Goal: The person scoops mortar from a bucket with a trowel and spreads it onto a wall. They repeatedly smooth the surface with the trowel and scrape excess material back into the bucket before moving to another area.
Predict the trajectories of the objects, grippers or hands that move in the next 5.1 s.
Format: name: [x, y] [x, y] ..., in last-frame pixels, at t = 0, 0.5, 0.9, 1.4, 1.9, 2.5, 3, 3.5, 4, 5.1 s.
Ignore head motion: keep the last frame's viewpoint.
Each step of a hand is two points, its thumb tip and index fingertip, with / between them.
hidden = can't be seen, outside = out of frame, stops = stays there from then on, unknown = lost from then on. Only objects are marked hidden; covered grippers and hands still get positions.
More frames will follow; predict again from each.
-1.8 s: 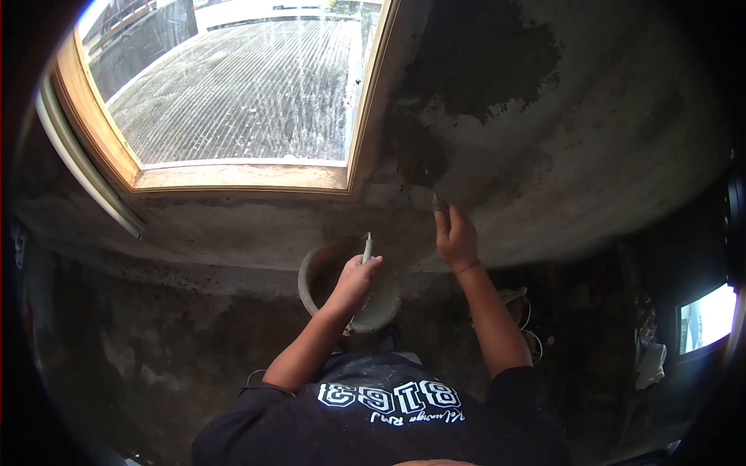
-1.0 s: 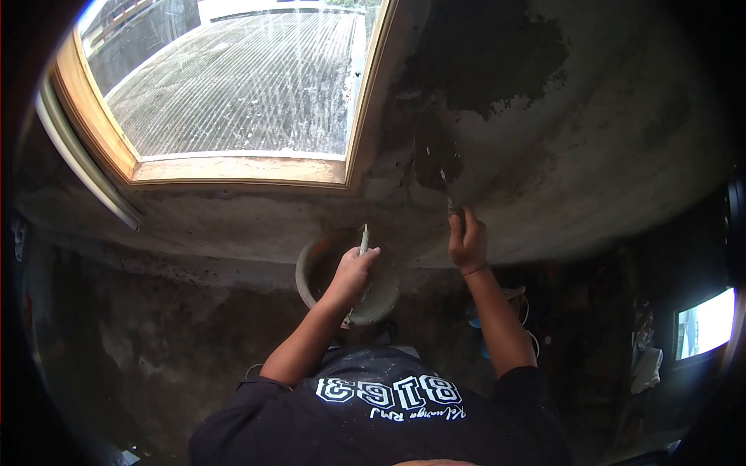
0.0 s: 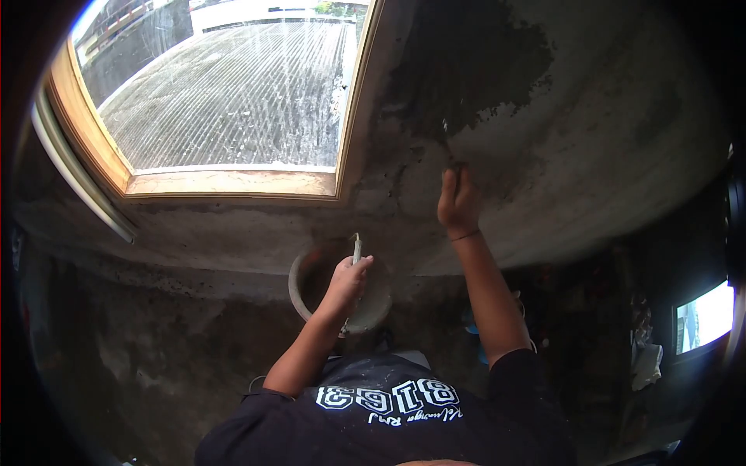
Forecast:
mortar-coated bucket with handle: [340, 285] [339, 284] [335, 278] [340, 282] [350, 278] [351, 279] [352, 279] stops
pointed masonry trowel: [442, 120] [452, 132] [438, 178] [437, 171] [450, 161] [447, 139] [447, 136] [450, 153] [453, 153] [450, 236]
left hand: [371, 256]/[361, 267] [365, 252]/[358, 266] [360, 247]/[355, 258] [362, 248]/[355, 260] [370, 247]/[362, 261] [374, 249]/[366, 263] [375, 249]/[366, 263] [375, 251]/[367, 265] [376, 252]/[367, 266] [364, 238]/[372, 252]
right hand: [447, 173]/[446, 174] [454, 187]/[452, 188] [448, 222]/[448, 219] [449, 212]/[450, 208] [459, 205]/[460, 201] [457, 193]/[458, 190] [456, 189]/[456, 187] [458, 201]/[458, 199] [460, 201]/[460, 199] [462, 273]/[479, 265]

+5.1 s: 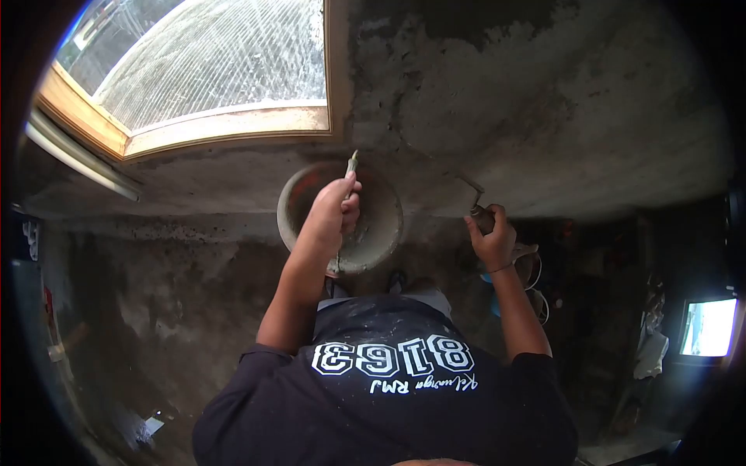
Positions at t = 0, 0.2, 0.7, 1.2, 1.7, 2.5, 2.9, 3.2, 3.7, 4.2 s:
mortar-coated bucket with handle: [340, 218] [342, 214] [371, 227] [394, 217] [439, 219] [426, 219] [419, 235] [416, 239] [411, 236] [376, 223]
pointed masonry trowel: [455, 174] [456, 181] [402, 243] [422, 239] [453, 253] [497, 239] [480, 205] [475, 198] [455, 232] [435, 248]
left hand: [347, 172]/[358, 187] [344, 163]/[359, 181] [341, 149]/[365, 169] [334, 118]/[356, 135] [375, 119]/[408, 138] [405, 131]/[422, 147] [402, 147]/[420, 163] [402, 148]/[425, 163] [404, 135]/[418, 149] [374, 152]/[375, 165]
right hand: [467, 217]/[487, 208] [462, 232]/[477, 220] [446, 264]/[448, 244] [458, 266]/[459, 244] [482, 278]/[487, 259] [513, 268]/[520, 251] [529, 217]/[523, 196] [528, 205]/[519, 186] [510, 233]/[500, 218] [483, 275]/[479, 251]

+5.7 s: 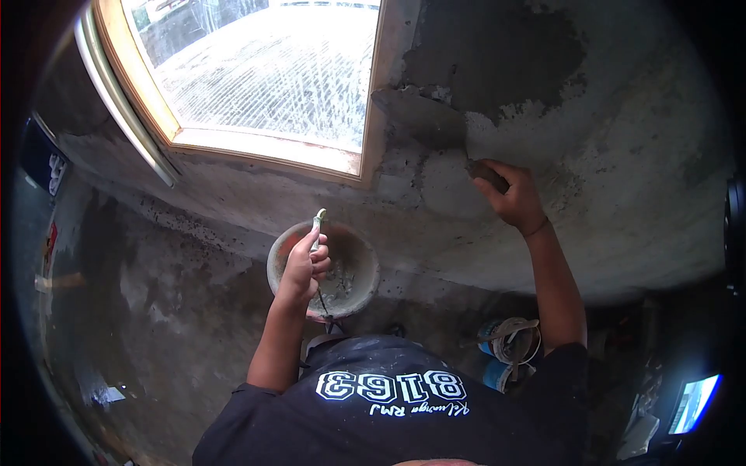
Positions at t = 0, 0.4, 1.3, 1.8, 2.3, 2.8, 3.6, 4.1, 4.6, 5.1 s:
mortar-coated bucket with handle: hidden [324, 271] [320, 270] [317, 269] [311, 266] [306, 266] [291, 264] [295, 265] stops
pointed masonry trowel: [443, 130] [467, 147] [464, 149] [439, 140] [435, 171] [412, 136] [423, 130] [414, 143] [416, 144] [439, 165]
right hand: [478, 181]/[481, 164] [505, 197]/[510, 186] [479, 204]/[488, 193] [445, 203]/[454, 194] [433, 225]/[443, 216] [395, 199]/[400, 193] [400, 193]/[401, 186] [387, 197]/[400, 191] [401, 205]/[398, 200] [426, 219]/[428, 219]

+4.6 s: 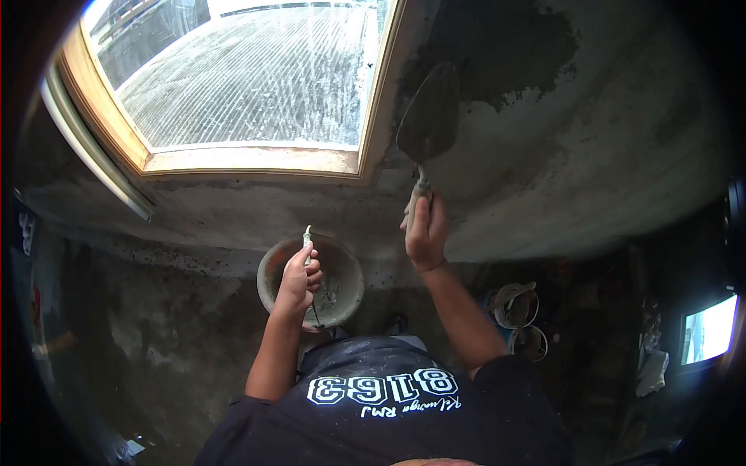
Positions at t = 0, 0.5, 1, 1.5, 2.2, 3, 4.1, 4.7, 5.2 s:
mortar-coated bucket with handle: [315, 279] [318, 279] [321, 279] [322, 279] [322, 279] [323, 279] [315, 281] [324, 281] [332, 274]
pointed masonry trowel: [425, 136] [443, 154] [436, 120] [456, 109] [463, 87] [455, 94] [419, 153] [445, 139] [456, 132]
right hand: [420, 198]/[413, 193] [441, 208]/[439, 207] [434, 176]/[437, 172] [449, 172]/[444, 171] [452, 149]/[442, 154] [447, 153]/[440, 155] [412, 206]/[412, 205] [445, 188]/[439, 194] [456, 185]/[452, 190]

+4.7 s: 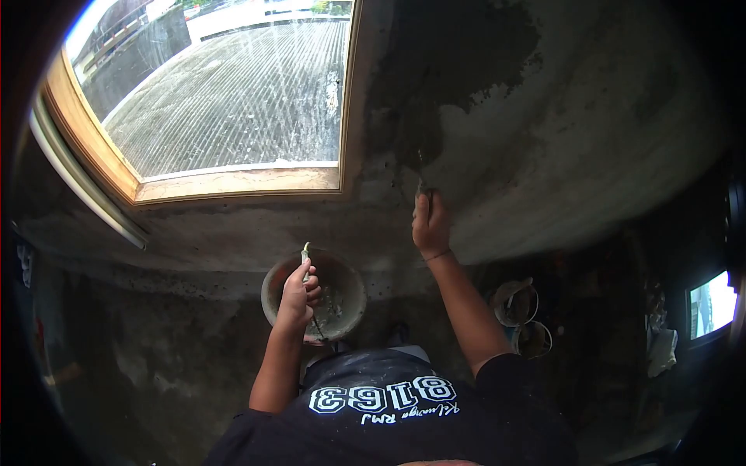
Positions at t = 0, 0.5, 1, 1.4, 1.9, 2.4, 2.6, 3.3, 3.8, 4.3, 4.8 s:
mortar-coated bucket with handle: [314, 296] [321, 288] [338, 268] [358, 270] [335, 277] [330, 275] [337, 271] [331, 270] [336, 262] [321, 270] [318, 271]
pointed masonry trowel: [418, 146] [428, 138] [422, 239] [402, 257] [367, 265] [359, 282] [358, 284] [343, 259] [425, 219] [435, 170] [416, 129]
left hand: [305, 260]/[312, 270] [312, 255]/[319, 265] [314, 236]/[327, 246] [321, 206]/[349, 218] [320, 198]/[345, 213] [342, 192]/[360, 212] [362, 191]/[380, 212] [297, 193]/[322, 213] [298, 193]/[331, 212] [276, 218]/[301, 229] [272, 224]/[295, 234]
right hand: [423, 195]/[418, 201] [433, 190]/[430, 195] [440, 276]/[450, 261] [460, 262]/[447, 245] [416, 243]/[400, 243] [403, 260]/[390, 260] [397, 260]/[392, 260] [400, 253]/[383, 243] [458, 253]/[459, 233] [446, 224]/[448, 208] [422, 188]/[421, 181]

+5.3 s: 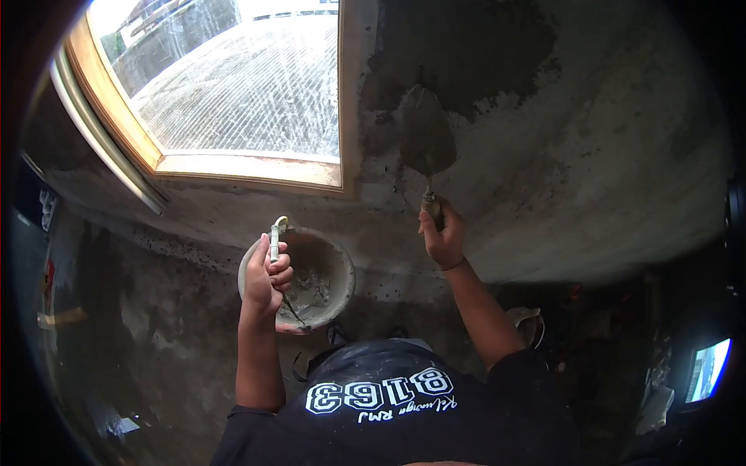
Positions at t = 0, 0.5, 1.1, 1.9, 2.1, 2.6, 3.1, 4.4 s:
pointed masonry trowel: [427, 150] [412, 149] [419, 134] [422, 133] [422, 137] [429, 136] [425, 134] [414, 163]
right hand: [422, 212]/[423, 203] [408, 208]/[407, 208] [408, 196]/[406, 194] [409, 195]/[408, 196] [411, 196]/[410, 199] [420, 195]/[418, 200] [421, 192]/[420, 196] [434, 212]/[442, 199]

